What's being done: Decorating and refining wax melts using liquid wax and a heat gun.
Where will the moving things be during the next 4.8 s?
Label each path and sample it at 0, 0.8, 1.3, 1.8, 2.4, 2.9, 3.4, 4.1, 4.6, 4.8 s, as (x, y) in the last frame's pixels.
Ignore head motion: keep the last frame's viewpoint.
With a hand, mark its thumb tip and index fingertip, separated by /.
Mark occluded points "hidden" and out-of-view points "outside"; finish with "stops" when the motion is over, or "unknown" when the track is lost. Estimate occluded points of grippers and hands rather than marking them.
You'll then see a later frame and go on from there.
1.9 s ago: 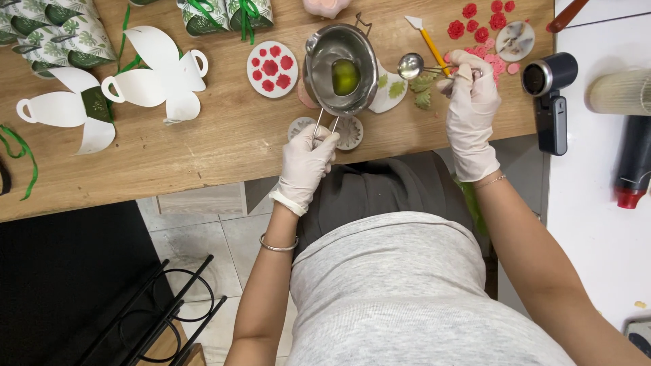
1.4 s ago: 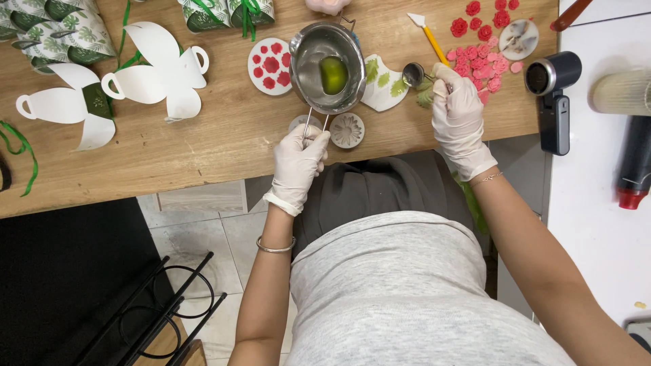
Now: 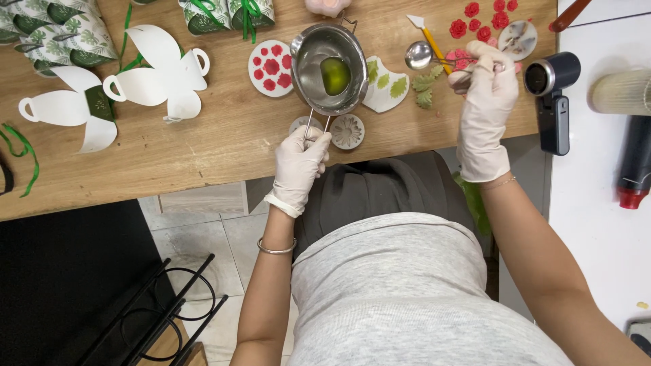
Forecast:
steel melting pot with wire handle: (330, 69) (372, 58) outside outside outside stops
small metal spoon: (423, 56) (374, 71) (379, 20) (379, 20) hidden hidden hidden hidden hidden hidden
round white mold with red wax flowers: (272, 68) (272, 68) (272, 68) (272, 68) (272, 68) (272, 68) (265, 77) (259, 97) (264, 105) (266, 107)
dark blue handheld fan: (552, 95) (552, 95) (552, 95) (552, 95) (552, 95) (552, 95) (552, 95) (556, 77) (359, 69) (317, 69)
left hand: (328, 134)/(328, 143) (351, 134)/(352, 139) (363, 87)/(367, 94) outside (324, 39)/(328, 39) (276, 116)/(259, 105) (297, 99)/(254, 42) (296, 108)/(241, 83) (299, 114)/(247, 93) (301, 115)/(249, 91)
right hand: (483, 59)/(472, 49) (407, 78)/(396, 74) (453, 94)/(465, 63) (476, 113)/(479, 93) unknown

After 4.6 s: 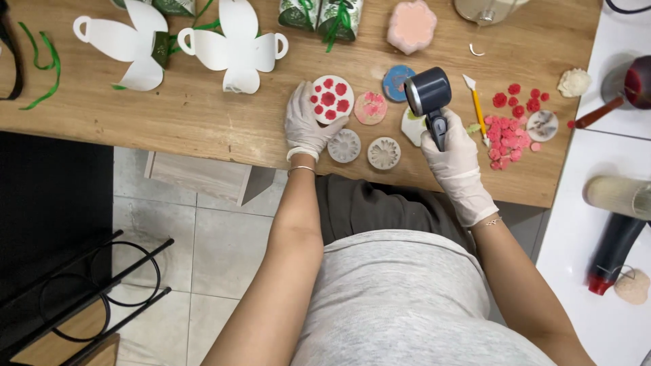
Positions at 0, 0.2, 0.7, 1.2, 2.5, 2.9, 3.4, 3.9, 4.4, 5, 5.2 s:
dark blue handheld fan: (431, 103) (396, 87) (394, 86) (379, 103) (377, 100) (384, 99) (383, 100) (386, 99) (368, 109) stops
right hand: (426, 133)/(444, 108) (397, 121)/(410, 87) (389, 116)/(405, 100) (371, 131)/(391, 108) (368, 131)/(390, 106) (373, 130)/(395, 108) (374, 131)/(392, 109) (377, 130)/(395, 108) (361, 138)/(380, 114) stops

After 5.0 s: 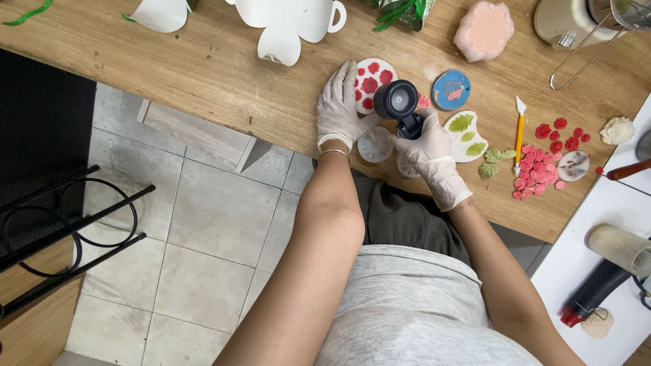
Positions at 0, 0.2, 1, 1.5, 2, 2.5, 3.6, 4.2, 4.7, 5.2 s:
dark blue handheld fan: (400, 106) (401, 104) (400, 107) (410, 102) (414, 102) (413, 101) (405, 86) (398, 82) (397, 85) (398, 88)
right hand: (389, 137)/(414, 114) (390, 136)/(415, 113) (387, 137)/(415, 117) (394, 133)/(421, 113) (397, 133)/(426, 114) (398, 133)/(424, 114) (393, 118)/(419, 101) (385, 116)/(412, 98) (383, 120)/(407, 102) (384, 121)/(409, 103)

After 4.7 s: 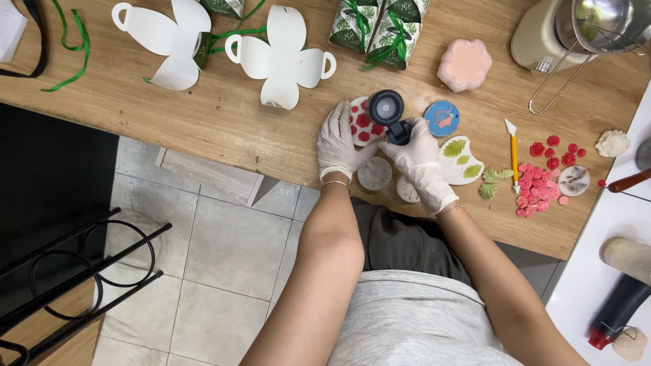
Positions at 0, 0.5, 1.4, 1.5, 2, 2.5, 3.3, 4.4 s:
dark blue handheld fan: (390, 114) (390, 117) (377, 125) (388, 121) (398, 122) (402, 129) (390, 135) (375, 133)
right hand: (379, 147)/(401, 128) (381, 148)/(403, 128) (374, 156)/(394, 133) (379, 152)/(402, 132) (389, 152)/(412, 133) (395, 159)/(415, 137) (384, 163)/(402, 142) (374, 164)/(390, 142)

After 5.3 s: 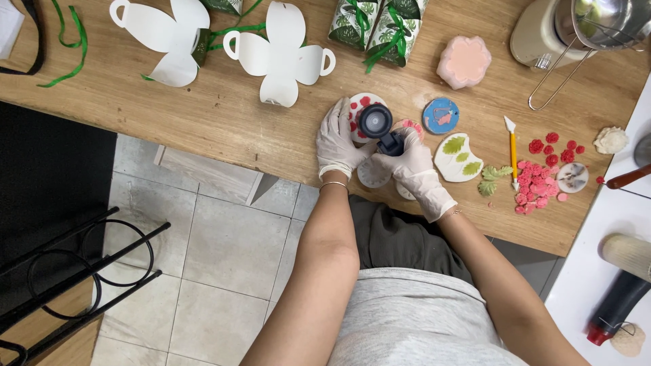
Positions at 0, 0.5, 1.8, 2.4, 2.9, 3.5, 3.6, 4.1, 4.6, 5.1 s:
dark blue handheld fan: (379, 126) (387, 110) (377, 122) (396, 116) (404, 118) (407, 121) (407, 121) (405, 123) (406, 124) (409, 120)
left hand: (378, 144)/(344, 97) (379, 140)/(345, 97) (375, 141)/(344, 97) (380, 140)/(343, 96) (380, 138)/(343, 96) (373, 164)/(374, 125) (378, 163)/(376, 122) (378, 161)/(377, 123) (387, 136)/(380, 94) (382, 127)/(363, 82)
right hand: (375, 156)/(396, 136) (378, 140)/(401, 123) (370, 154)/(386, 132) (386, 146)/(409, 131) (392, 149)/(414, 132) stops

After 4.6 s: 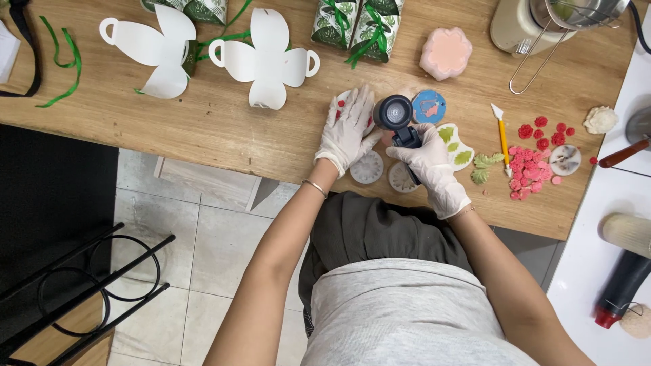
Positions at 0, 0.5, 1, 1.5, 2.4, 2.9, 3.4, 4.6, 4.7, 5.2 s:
dark blue handheld fan: (398, 120) (401, 116) (392, 117) (390, 123) (381, 131) (379, 132) (379, 132) (373, 132) (379, 126) (384, 125)
left hand: (381, 134)/(370, 93) (374, 125)/(352, 82) (368, 142)/(317, 95) (371, 142)/(321, 98) stops
right hand: (388, 150)/(407, 133) (388, 147)/(408, 130) (380, 144)/(399, 127) (384, 147)/(399, 132) (377, 155)/(389, 132) (377, 155)/(390, 132) (374, 157)/(389, 136) (367, 160)/(384, 137) (373, 154)/(389, 129) (378, 152)/(392, 128)

